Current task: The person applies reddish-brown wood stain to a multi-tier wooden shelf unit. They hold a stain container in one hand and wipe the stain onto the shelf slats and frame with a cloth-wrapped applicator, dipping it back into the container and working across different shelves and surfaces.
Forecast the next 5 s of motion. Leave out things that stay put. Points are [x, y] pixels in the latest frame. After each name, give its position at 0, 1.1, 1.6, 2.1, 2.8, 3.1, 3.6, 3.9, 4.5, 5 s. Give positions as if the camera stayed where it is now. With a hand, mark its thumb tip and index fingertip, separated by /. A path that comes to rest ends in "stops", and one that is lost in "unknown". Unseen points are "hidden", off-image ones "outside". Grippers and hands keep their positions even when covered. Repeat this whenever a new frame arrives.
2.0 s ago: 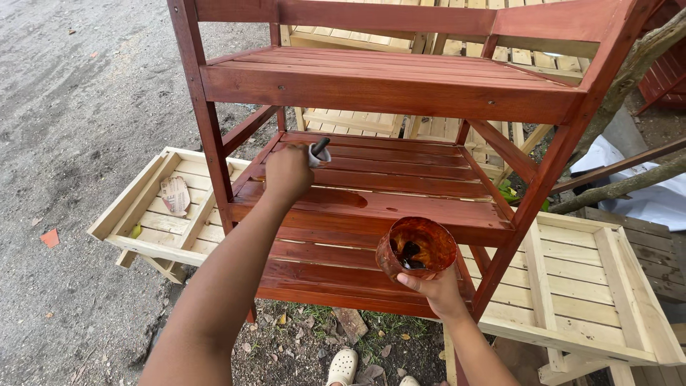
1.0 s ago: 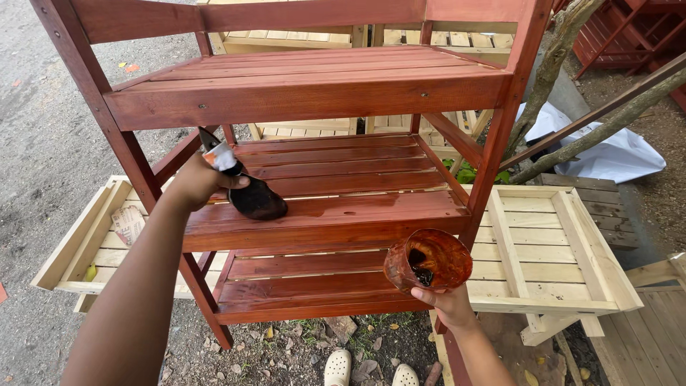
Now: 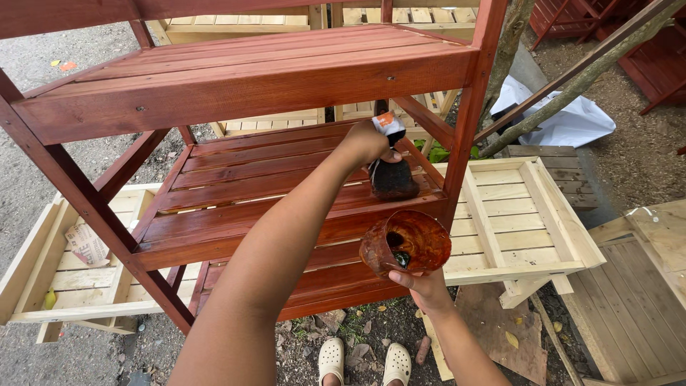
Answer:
cloth-wrapped paintbrush: [390, 152] [271, 170] [199, 187] [235, 180] [176, 177] [227, 176] [397, 156] [291, 174] [388, 157] [342, 166]
cut plastic bottle stain cup: [406, 246] [324, 251] [328, 247] [330, 248] [421, 223] [417, 231] [414, 241] [410, 241] [402, 241] [394, 244]
left hand: [397, 159]/[382, 146] [276, 176]/[267, 169] [195, 202]/[194, 186] [208, 194]/[213, 183] [188, 186]/[169, 172] [247, 183]/[228, 174] [409, 160]/[396, 163] [303, 174]/[292, 175] [394, 160]/[383, 164] [355, 163]/[347, 163]
right hand: [393, 274]/[400, 236] [314, 288]/[314, 246] [319, 281]/[320, 242] [323, 282]/[322, 244] [407, 251]/[420, 215] [406, 259]/[415, 223] [404, 269]/[409, 230] [402, 271]/[405, 232] [397, 270]/[396, 229] [390, 272]/[389, 230]

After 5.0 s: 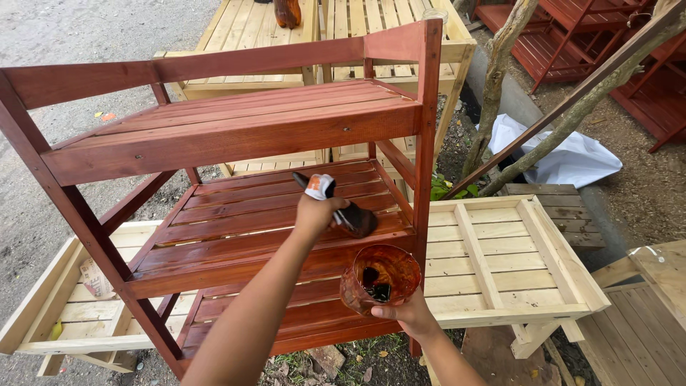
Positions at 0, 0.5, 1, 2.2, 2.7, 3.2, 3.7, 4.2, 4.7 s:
cloth-wrapped paintbrush: [333, 204] [330, 196] [305, 202] [317, 199] [338, 204] [357, 201] [159, 232] [247, 235] [290, 230]
left hand: [345, 202]/[337, 201] [345, 195]/[339, 198] [319, 198]/[312, 200] [331, 198]/[325, 201] [347, 207]/[338, 208] [364, 205]/[353, 203] [178, 237]/[159, 236] [266, 242]/[254, 234] [306, 242]/[296, 233]

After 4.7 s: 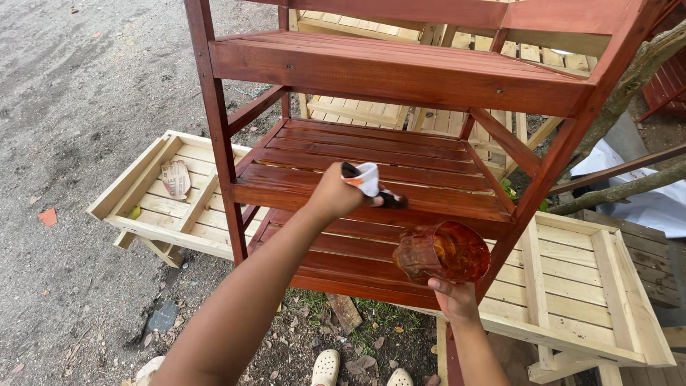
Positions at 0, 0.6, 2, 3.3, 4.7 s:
cloth-wrapped paintbrush: [369, 186] [305, 172] [129, 157] [274, 109] [164, 145]
cut plastic bottle stain cup: [443, 254] [391, 250] [321, 260] [299, 264] [348, 263]
left hand: [382, 201]/[373, 190] [296, 174]/[291, 172] [132, 140]/[119, 140] [278, 116]/[275, 111] [192, 145]/[178, 136]
right hand: [433, 282]/[444, 245] [384, 278]/[395, 238] [318, 291]/[328, 226] [282, 294]/[315, 241] [332, 291]/[354, 250]

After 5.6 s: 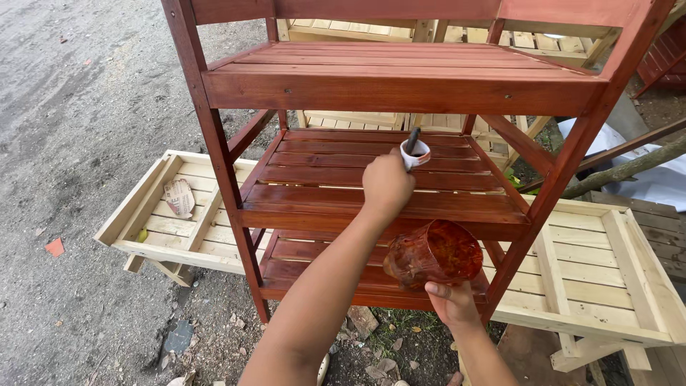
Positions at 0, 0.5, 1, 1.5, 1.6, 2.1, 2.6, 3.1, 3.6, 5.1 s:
cloth-wrapped paintbrush: [412, 157] [264, 152] [361, 152] [463, 165] [398, 159] [313, 137] [460, 143] [410, 146] [434, 149] [286, 169]
cut plastic bottle stain cup: [434, 255] [437, 253] [447, 269] [501, 258] [496, 255] [485, 272] [480, 275] [487, 281] [466, 281] [435, 279]
left hand: [400, 169]/[393, 161] [272, 156]/[259, 148] [350, 161]/[347, 155] [464, 170]/[457, 159] [403, 164]/[392, 158] [311, 146]/[310, 141] [472, 148]/[456, 143] [420, 146]/[411, 142] [444, 148]/[435, 150] [300, 165]/[288, 165]
right hand: [431, 286]/[437, 247] [433, 284]/[439, 247] [444, 300]/[448, 261] [494, 286]/[502, 247] [490, 286]/[499, 246] [477, 299]/[482, 258] [471, 305]/[480, 259] [479, 312]/[484, 264] [463, 314]/[463, 266] [431, 306]/[432, 263]

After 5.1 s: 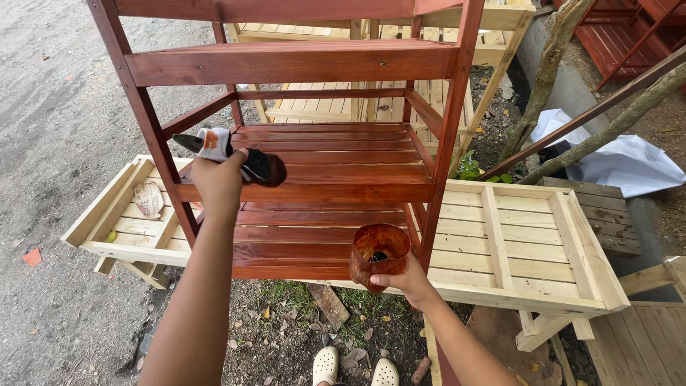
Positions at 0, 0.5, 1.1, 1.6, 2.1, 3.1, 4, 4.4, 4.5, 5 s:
cloth-wrapped paintbrush: [230, 154] [353, 174] [413, 135] [403, 133] [260, 135] [280, 223] [341, 246] [349, 300] [351, 306] [354, 286]
cut plastic bottle stain cup: [379, 255] [397, 271] [403, 237] [395, 229] [393, 227] [418, 271] [388, 280] [363, 299] [366, 296] [372, 298]
left hand: [244, 151]/[233, 152] [361, 168]/[354, 171] [422, 139]/[409, 135] [406, 140]/[398, 134] [265, 141]/[255, 134] [284, 218]/[278, 217] [350, 249]/[345, 238] [347, 308]/[351, 294] [347, 314]/[357, 302] [363, 295]/[359, 282]
right hand: [374, 279]/[379, 242] [383, 293]/[398, 257] [392, 266]/[399, 226] [383, 256]/[392, 213] [386, 253]/[392, 217] [405, 292]/[416, 258] [369, 303]/[399, 265] [336, 320]/[364, 269] [335, 323]/[365, 271] [350, 323]/[379, 270]

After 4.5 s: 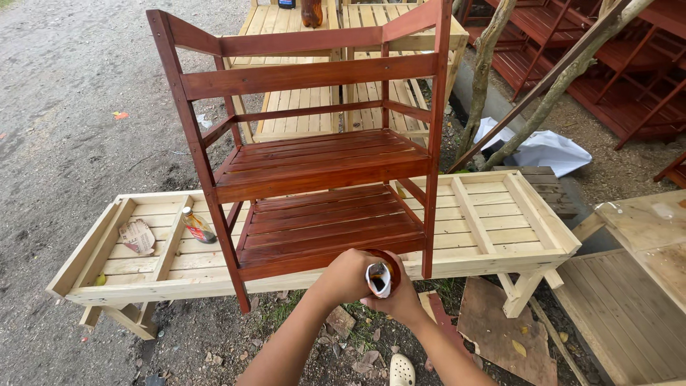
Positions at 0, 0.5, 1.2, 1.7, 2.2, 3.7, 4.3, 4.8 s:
cloth-wrapped paintbrush: [377, 279] [384, 251] [367, 182] [322, 115] [216, 125] [206, 127] [340, 103] [432, 97]
cut plastic bottle stain cup: [384, 274] [393, 270] [419, 197] [412, 178] [397, 181] [399, 192] [426, 206] [470, 219]
left hand: [376, 287]/[382, 274] [394, 257]/[387, 247] [364, 177]/[354, 175] [329, 112]/[318, 111] [231, 121]/[223, 117] [218, 120]/[211, 117] [359, 112]/[350, 99] [441, 103]/[436, 92]
right hand: [362, 303]/[378, 254] [378, 296]/[394, 245] [407, 216]/[420, 187] [401, 199]/[406, 169] [388, 202]/[393, 175] [390, 211]/[394, 187] [415, 225]/[425, 199] [457, 237]/[468, 212]

